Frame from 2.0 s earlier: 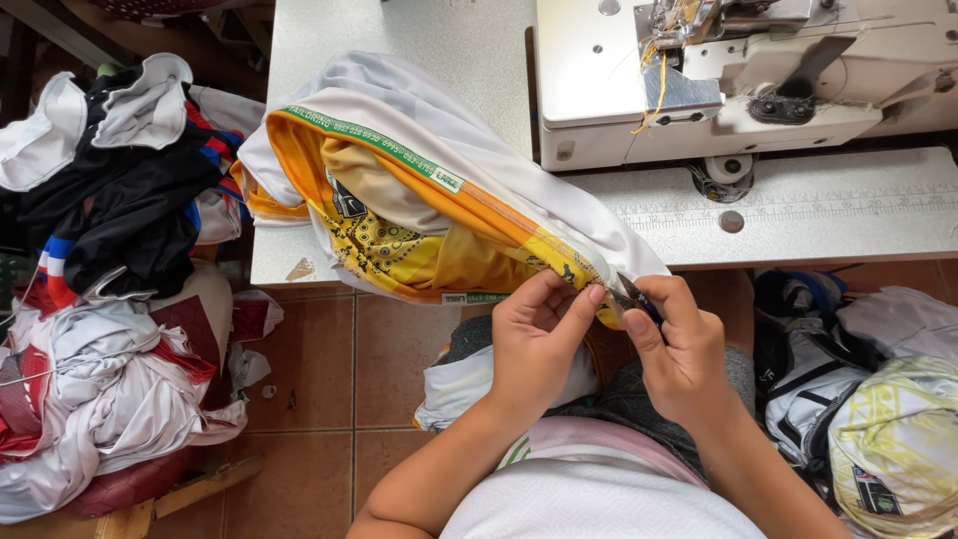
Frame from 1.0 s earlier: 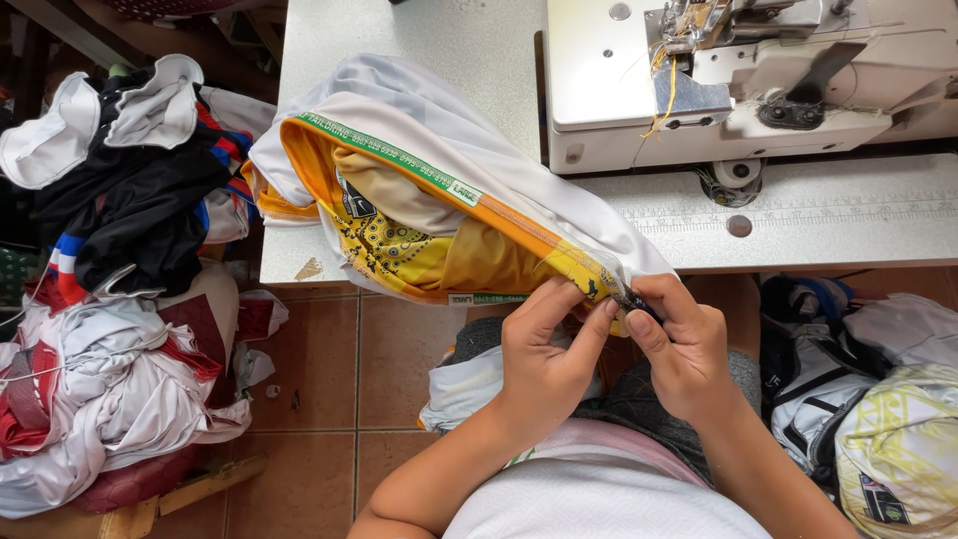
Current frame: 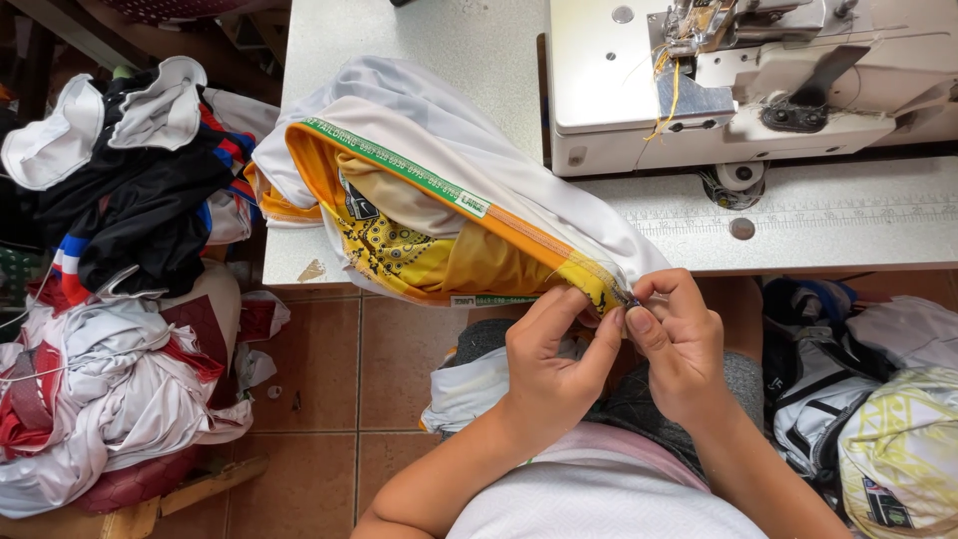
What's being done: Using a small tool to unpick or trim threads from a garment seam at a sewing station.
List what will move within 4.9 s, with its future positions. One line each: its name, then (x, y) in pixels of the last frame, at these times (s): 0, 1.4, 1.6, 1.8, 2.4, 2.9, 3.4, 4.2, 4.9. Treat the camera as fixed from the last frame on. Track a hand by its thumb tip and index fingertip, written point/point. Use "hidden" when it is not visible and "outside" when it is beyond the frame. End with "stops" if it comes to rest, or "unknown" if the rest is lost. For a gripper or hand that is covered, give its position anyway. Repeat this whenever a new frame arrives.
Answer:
small thread snips: (627, 298) (648, 308) (652, 312) (652, 312) (637, 304) (635, 300) stops
left hand: (615, 310)/(614, 294) (626, 315)/(619, 281) (628, 319)/(622, 287) (628, 320)/(622, 289) (617, 310)/(617, 287) (632, 319)/(622, 295) (614, 304)/(619, 293) (635, 314)/(627, 288) (626, 311)/(622, 289)
right hand: (636, 308)/(627, 305) (652, 322)/(642, 319) (655, 324)/(646, 322) (654, 325)/(645, 323) (651, 318)/(635, 320) (646, 309)/(630, 311) stops

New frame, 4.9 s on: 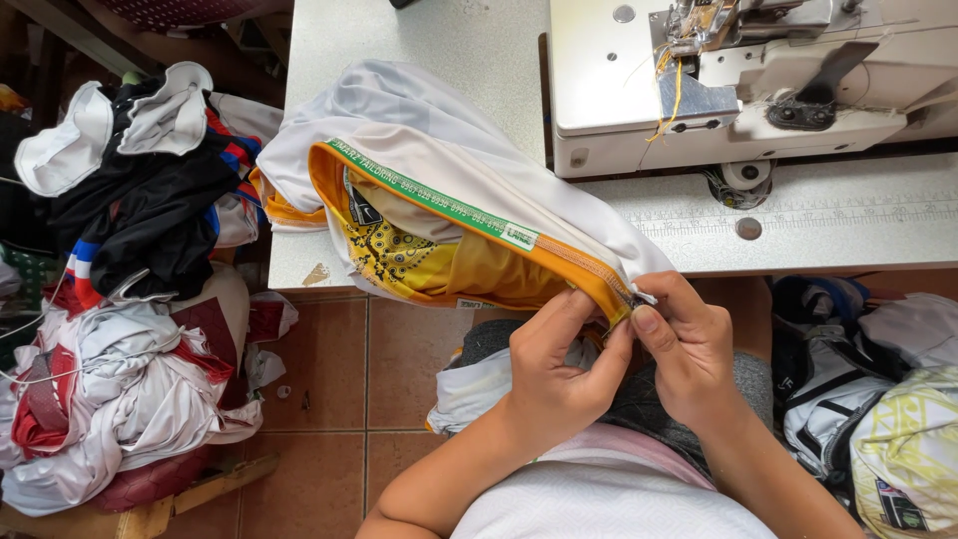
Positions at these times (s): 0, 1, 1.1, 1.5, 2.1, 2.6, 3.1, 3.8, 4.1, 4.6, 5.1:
left hand: (628, 316)/(624, 294) (623, 311)/(628, 292) (626, 319)/(626, 315) (629, 325)/(622, 320) (614, 315)/(618, 315) (609, 307)/(613, 308) (622, 316)/(619, 318) (600, 306)/(609, 311) (610, 314)/(607, 320) (622, 321)/(612, 307) (597, 305)/(604, 314)

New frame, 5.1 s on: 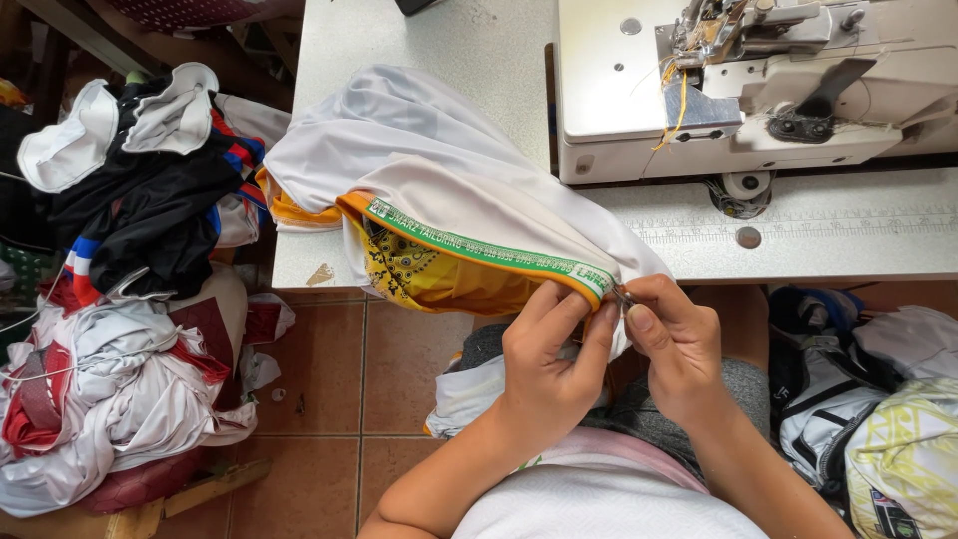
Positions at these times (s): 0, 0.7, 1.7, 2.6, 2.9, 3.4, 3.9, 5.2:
white and yellow jersey: (465, 204) (467, 205) (468, 206) (468, 206) (467, 206) (466, 206) (469, 206) (500, 161)
small thread snips: (624, 299) (629, 298) (627, 295) (617, 297) (618, 295) (614, 290) (619, 294) (811, 288)
left hand: (604, 305)/(611, 315) (623, 319)/(615, 321) (615, 314)/(618, 315) (605, 308)/(600, 320) (607, 316)/(606, 313) (595, 301)/(594, 324) (610, 312)/(607, 307) outside
right hand: (638, 311)/(620, 308) (638, 306)/(616, 307) (638, 305)/(617, 302) (630, 305)/(613, 309) (630, 303)/(609, 304) (629, 302)/(611, 306) (627, 298)/(608, 304) (797, 291)/(798, 279)

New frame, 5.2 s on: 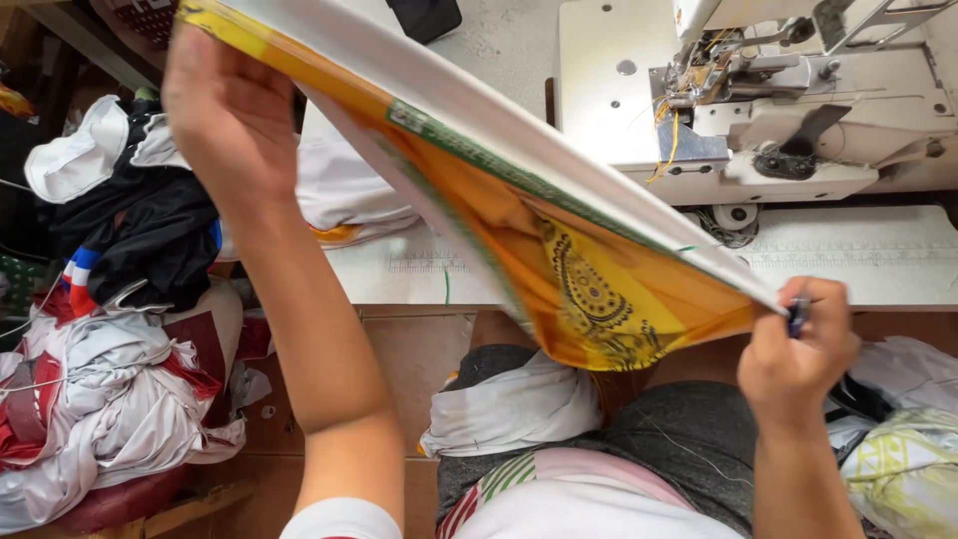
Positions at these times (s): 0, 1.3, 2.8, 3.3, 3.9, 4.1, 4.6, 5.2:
white and yellow jersey: (501, 187) (450, 221) stops
small thread snips: (795, 314) (603, 346) (605, 326) stops
left hand: (198, 30)/outside (580, 335)/(577, 320) (600, 340)/(591, 307) (594, 336)/(588, 301) (604, 341)/(588, 298) (610, 344)/(596, 302) (600, 334)/(595, 304) (611, 342)/(596, 301)
right hand: (782, 317)/(782, 306) (620, 360)/(604, 354) (620, 326)/(601, 348) (616, 328)/(594, 347) (616, 320)/(593, 338) (620, 319)/(596, 337) (618, 323)/(597, 342) (617, 319)/(593, 335)

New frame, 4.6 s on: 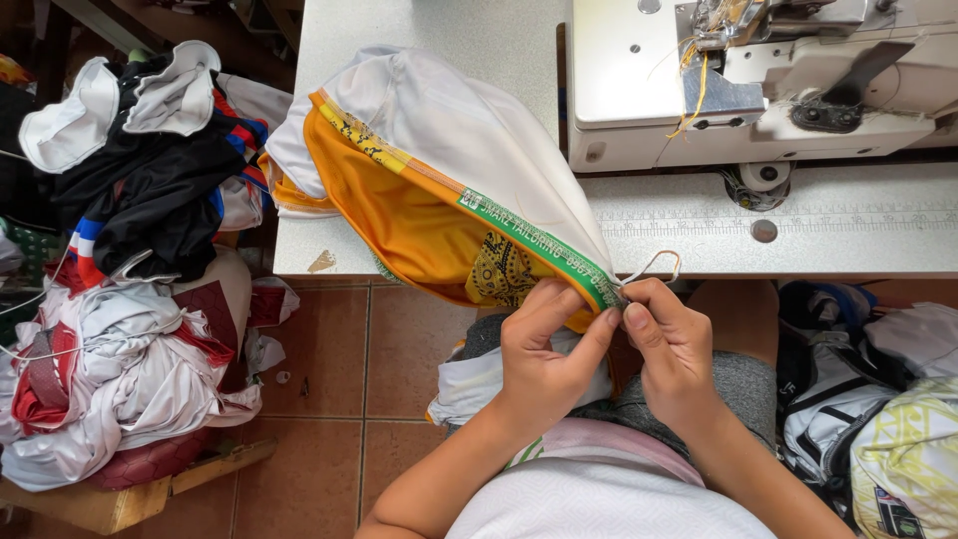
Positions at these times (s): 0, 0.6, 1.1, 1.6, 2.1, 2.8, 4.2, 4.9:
right hand: (633, 298)/(609, 317) (633, 294)/(605, 310) (634, 293)/(607, 315) (631, 295)/(606, 312) (636, 290)/(611, 313) (631, 295)/(610, 312) (640, 287)/(616, 307) (641, 280)/(612, 303)

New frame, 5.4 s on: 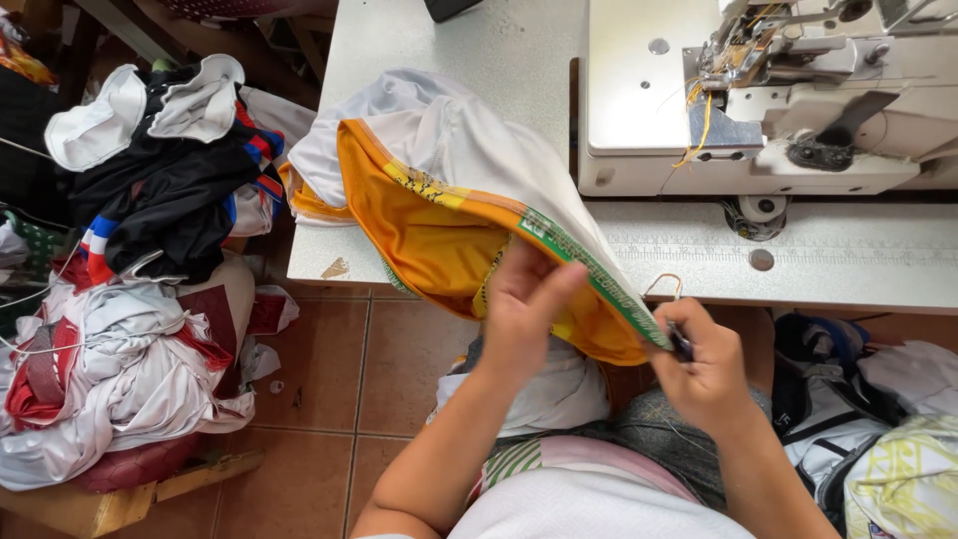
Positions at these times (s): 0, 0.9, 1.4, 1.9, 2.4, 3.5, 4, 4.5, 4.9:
small thread snips: (680, 343) (695, 387) (649, 371) (612, 315) stops
left hand: (581, 265)/(567, 226) (569, 314)/(578, 330) (565, 301)/(566, 294) (583, 317)/(581, 299) (596, 319)/(591, 297) (603, 322)/(593, 288) stops
right hand: (643, 338)/(653, 342) (665, 379)/(668, 388) (638, 383)/(635, 374) (623, 322)/(605, 331) (624, 321)/(604, 334) (628, 314)/(603, 333) (634, 304)/(609, 335) (626, 307)/(600, 336) (625, 308)/(603, 332)

